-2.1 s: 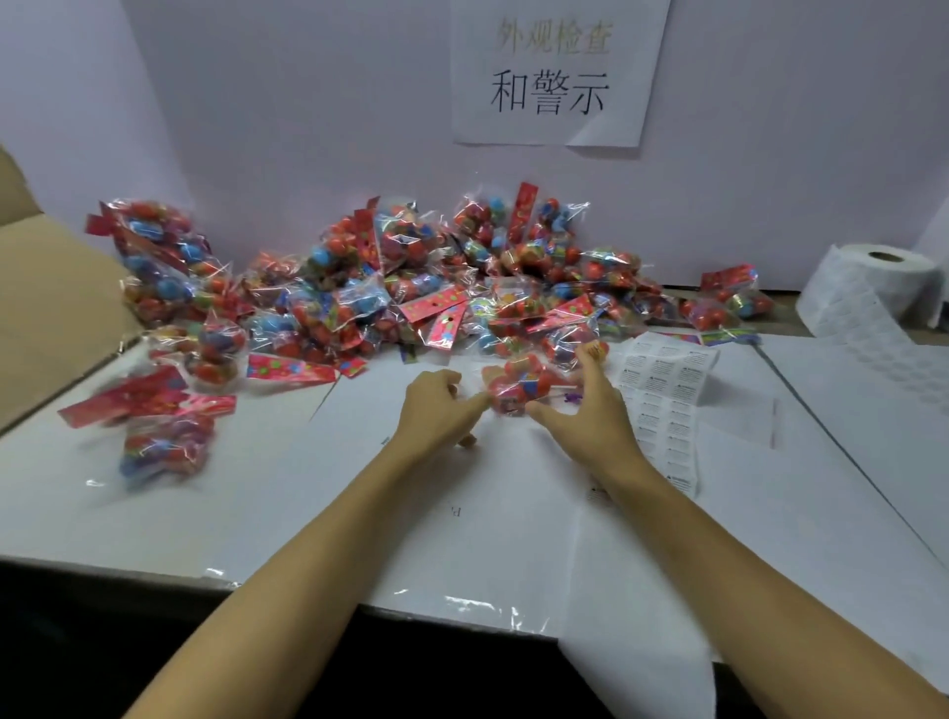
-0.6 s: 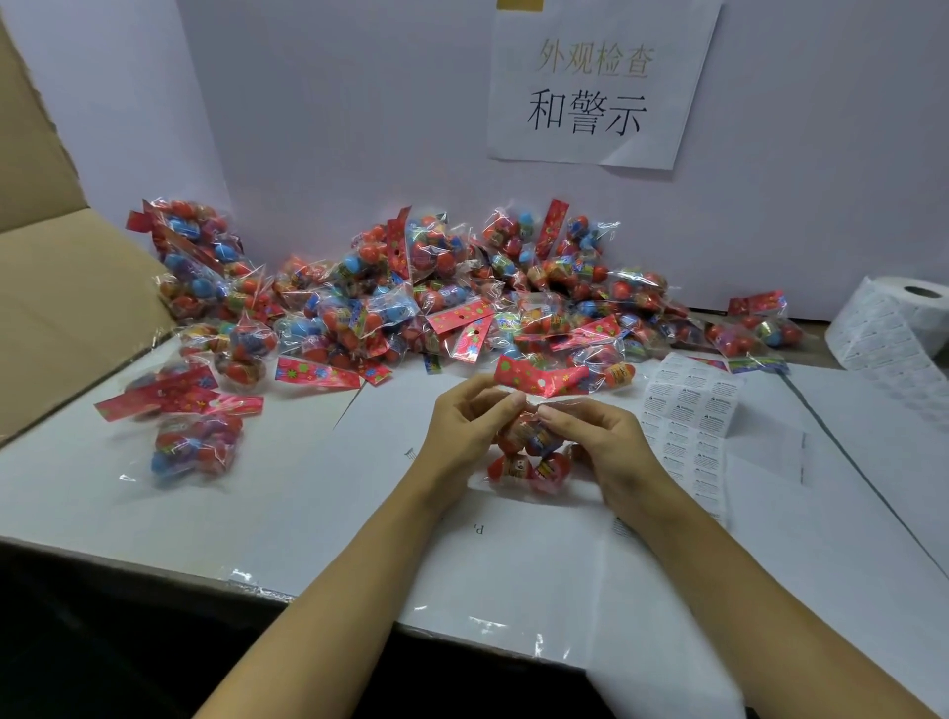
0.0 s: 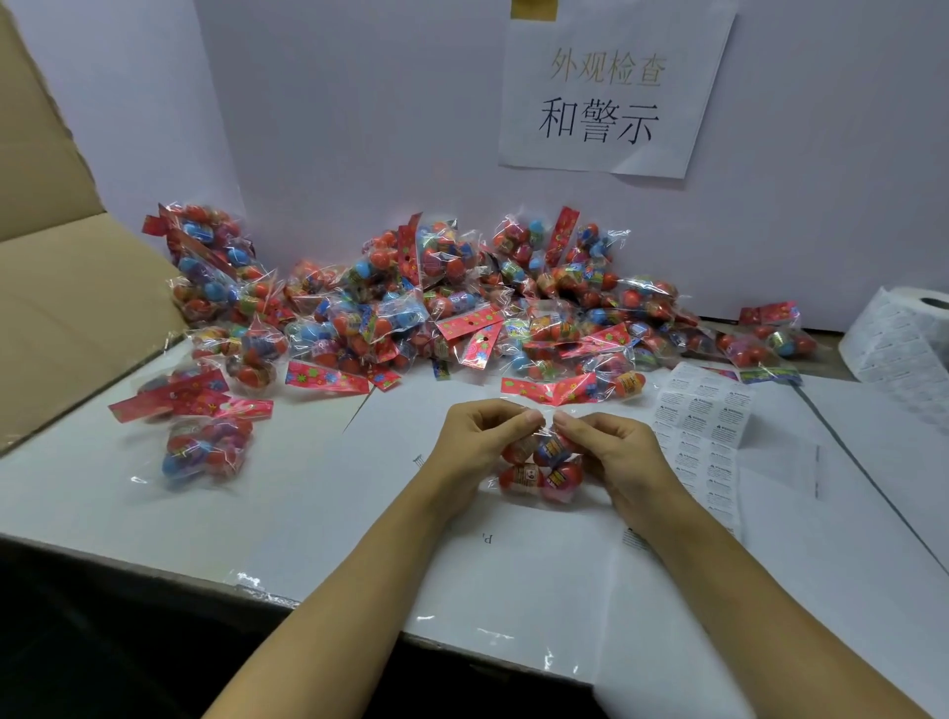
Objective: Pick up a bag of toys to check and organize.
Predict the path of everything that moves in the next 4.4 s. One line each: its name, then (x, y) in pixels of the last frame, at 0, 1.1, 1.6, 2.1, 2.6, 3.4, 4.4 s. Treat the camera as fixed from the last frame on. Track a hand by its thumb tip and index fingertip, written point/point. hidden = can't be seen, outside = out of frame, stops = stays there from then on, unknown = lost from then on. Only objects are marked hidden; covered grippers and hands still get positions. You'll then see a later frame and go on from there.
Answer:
clear bag of toy eggs with red header: (541, 452) (525, 419) (567, 427) (564, 436) (562, 436) (563, 373) (555, 373)
left hand: (536, 415)/(539, 423) (523, 389)/(512, 396) (523, 391)/(513, 387) (533, 419)/(532, 421) (534, 417)/(534, 421) (552, 420)/(544, 401) (526, 401)/(546, 391)
right hand: (554, 417)/(552, 436) (558, 413)/(575, 394) (558, 415)/(563, 404) (558, 407)/(551, 415) (561, 403)/(551, 415) (559, 403)/(548, 415) (593, 375)/(543, 419)

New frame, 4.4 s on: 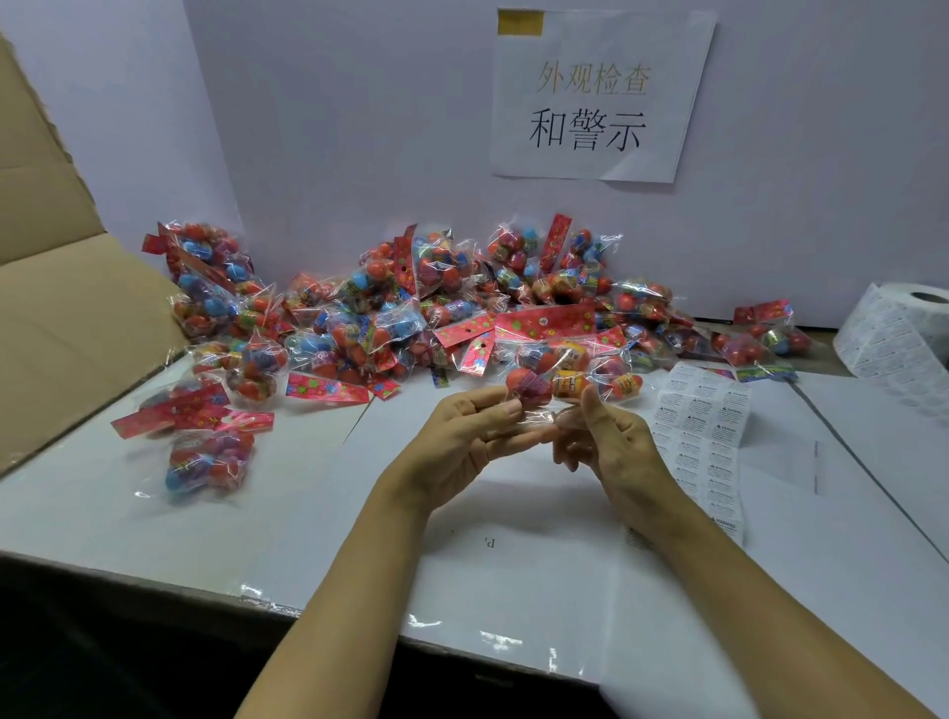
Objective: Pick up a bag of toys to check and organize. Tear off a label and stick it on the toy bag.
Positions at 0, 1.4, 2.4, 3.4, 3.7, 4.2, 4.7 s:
clear bag of toy eggs with red header: (547, 371) (556, 450) (519, 422) stops
long white strip of labels: (692, 489) (692, 489) (670, 520) (637, 497) (632, 512) (629, 495) (649, 530)
left hand: (524, 405)/(544, 395) (537, 422)/(538, 434) (640, 562)/(609, 511) (575, 456)/(584, 433) (575, 462)/(563, 397) (563, 475)/(576, 430) (570, 414)/(584, 444)
right hand: (589, 376)/(542, 422) (556, 406)/(545, 437) (680, 354)/(618, 377) (600, 402)/(612, 400) (572, 455)/(576, 446) (608, 420)/(608, 429) (570, 430)/(577, 429)

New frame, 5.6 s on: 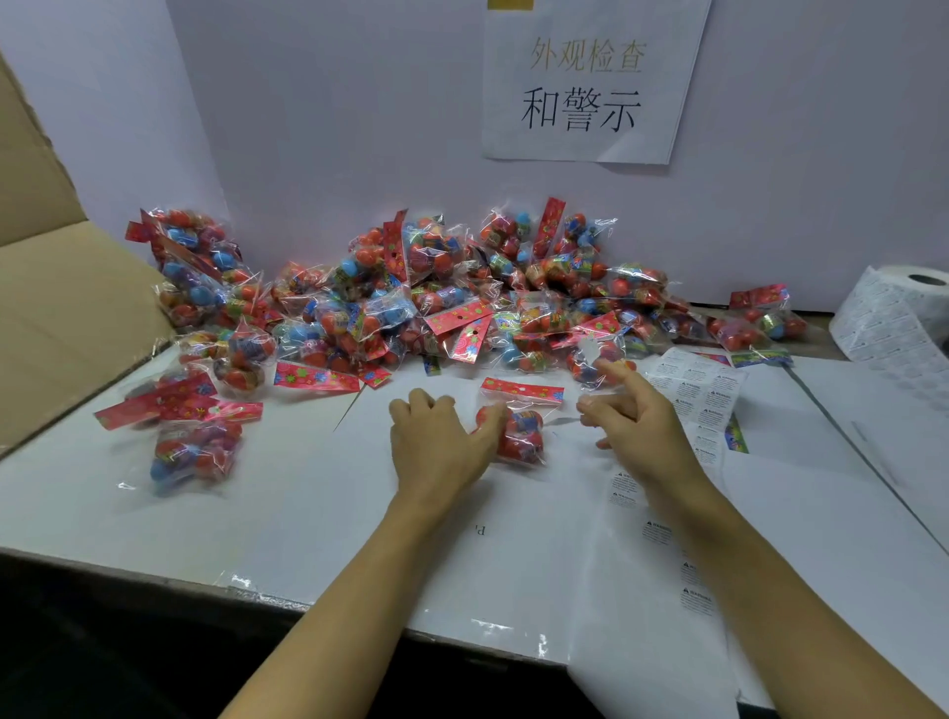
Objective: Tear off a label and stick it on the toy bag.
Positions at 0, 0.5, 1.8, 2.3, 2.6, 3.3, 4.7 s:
clear bag of toy eggs with red header: (515, 427) (553, 418) (552, 408) (520, 382) stops
small white warning label: (589, 351) (642, 328) (652, 336) (585, 375) (554, 396) (548, 401) (542, 401)
left hand: (498, 402)/(458, 408) (544, 413)/(523, 389) (563, 451)/(525, 362) (548, 418)/(542, 380) (556, 414)/(542, 375) (549, 407)/(542, 380) (537, 408)/(536, 382)
right hand: (578, 396)/(589, 356) (564, 398)/(633, 335) (586, 374)/(643, 343) (592, 378)/(590, 386) (568, 395)/(570, 404) (561, 391)/(573, 406) (562, 392)/(559, 393)

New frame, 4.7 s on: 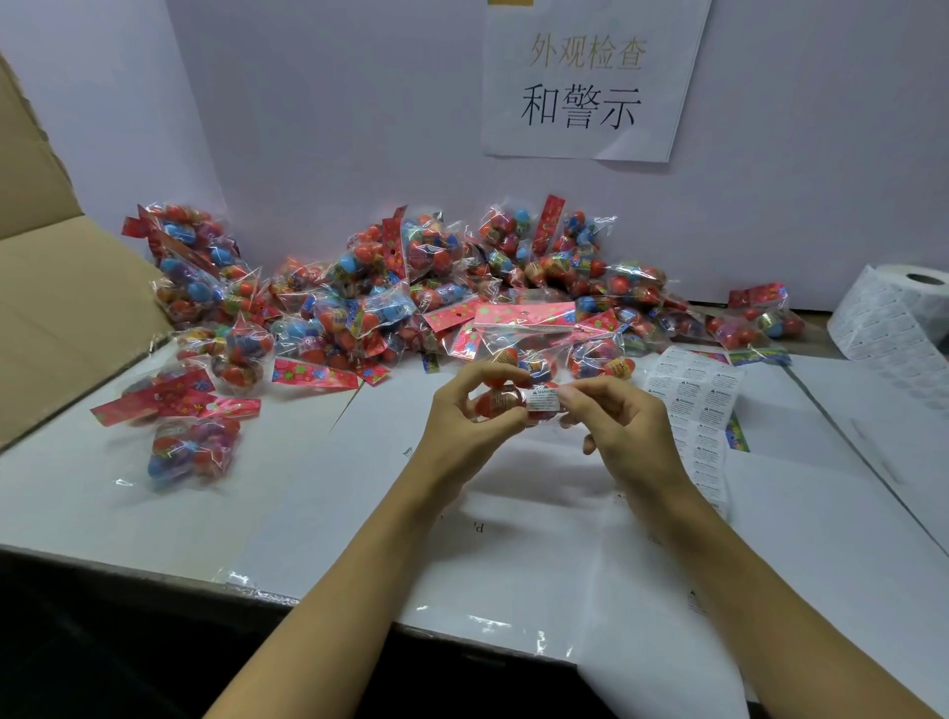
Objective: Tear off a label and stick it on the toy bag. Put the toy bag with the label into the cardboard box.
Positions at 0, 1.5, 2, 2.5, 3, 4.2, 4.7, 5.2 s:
clear bag of toy eggs with red header: (520, 374) (521, 390) (524, 410) (524, 421) (530, 427) (634, 453) hidden hidden
small white warning label: (541, 399) (541, 419) (540, 445) (544, 458) (548, 470) (663, 497) hidden hidden
left hand: (536, 406)/(535, 379) (509, 370)/(491, 354) (508, 390)/(504, 378) (508, 423)/(519, 409) (512, 396)/(519, 407) (586, 437)/(586, 428) unknown
right hand: (561, 390)/(558, 391) (567, 393)/(559, 411) (546, 394)/(542, 407) (540, 417)/(541, 398) (546, 408)/(540, 411) (650, 435)/(658, 451) unknown

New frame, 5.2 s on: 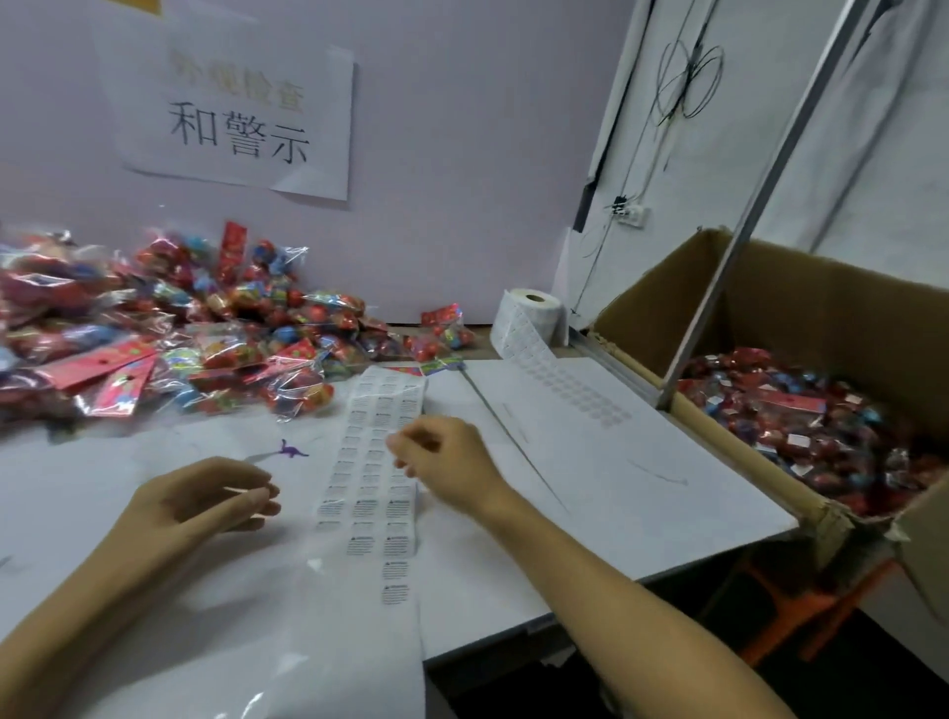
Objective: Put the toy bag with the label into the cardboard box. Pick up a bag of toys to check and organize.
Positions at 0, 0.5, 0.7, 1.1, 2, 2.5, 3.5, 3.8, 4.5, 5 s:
clear bag of toy eggs with red header: (294, 387) (294, 387) (300, 389) (176, 463) (199, 492) (222, 469) (185, 459) (198, 422) (199, 411) (175, 413)
left hand: (257, 496)/(268, 480) (169, 457)/(171, 450) (180, 457)/(176, 451) (163, 429)/(165, 445) (201, 461)/(190, 430) (199, 453)/(206, 456) (171, 427)/(186, 441) (163, 433)/(173, 438) (181, 440)/(184, 434) (170, 429)/(194, 446)
right hand: (379, 444)/(379, 454) (245, 425)/(272, 378) (271, 426)/(295, 395) (172, 472)/(192, 457) (217, 458)/(215, 477) (245, 432)/(241, 443) (188, 466)/(211, 455) (230, 446)/(247, 419) (249, 429)/(233, 425) (198, 449)/(213, 417)

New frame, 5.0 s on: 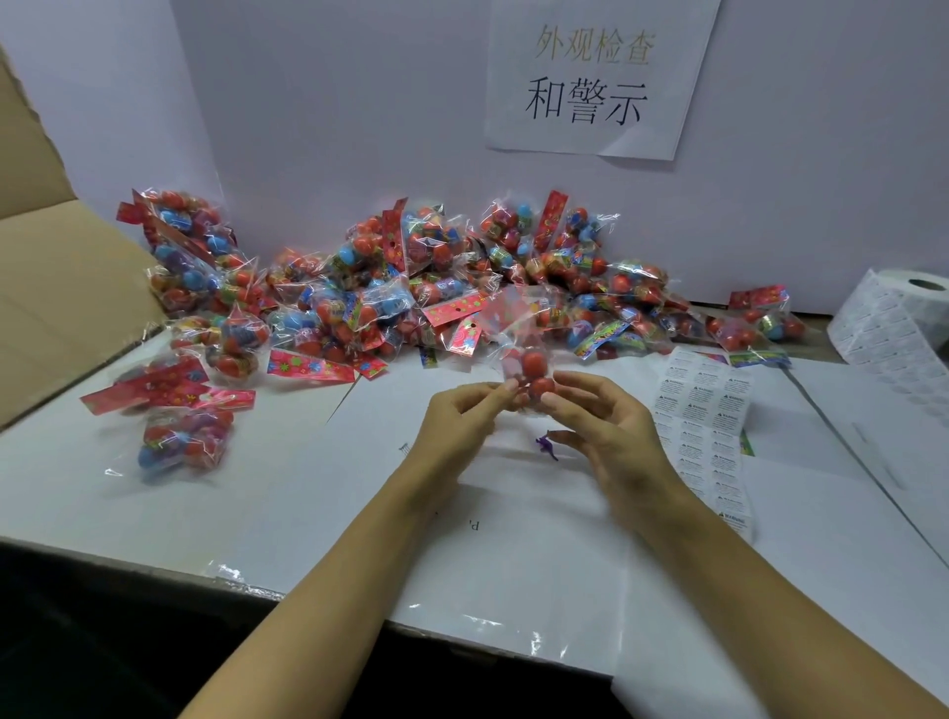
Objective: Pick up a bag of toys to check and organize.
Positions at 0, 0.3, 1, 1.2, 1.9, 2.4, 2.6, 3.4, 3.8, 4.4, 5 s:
clear bag of toy eggs with red header: (526, 363) (501, 360) (531, 356) (529, 361) (536, 361) (560, 345) (538, 359) (517, 349) (530, 342) (555, 387) (533, 413)
left hand: (516, 376)/(526, 394) (531, 386)/(515, 373) (538, 402)/(540, 392) (535, 408)/(539, 396) (527, 407)/(532, 391) (529, 382)/(536, 395) (529, 399)/(539, 403) (502, 401)/(507, 395) (493, 387)/(504, 380) (518, 424)/(523, 418) (512, 375)/(517, 393)
right hand: (545, 400)/(548, 373) (525, 420)/(520, 398) (538, 411)/(537, 409) (536, 416)/(529, 415) (535, 404)/(536, 417) (557, 393)/(552, 408) (543, 399)/(538, 419) (556, 389)/(561, 407) (577, 382)/(564, 393) (581, 369)/(563, 385) (554, 398)/(545, 404)

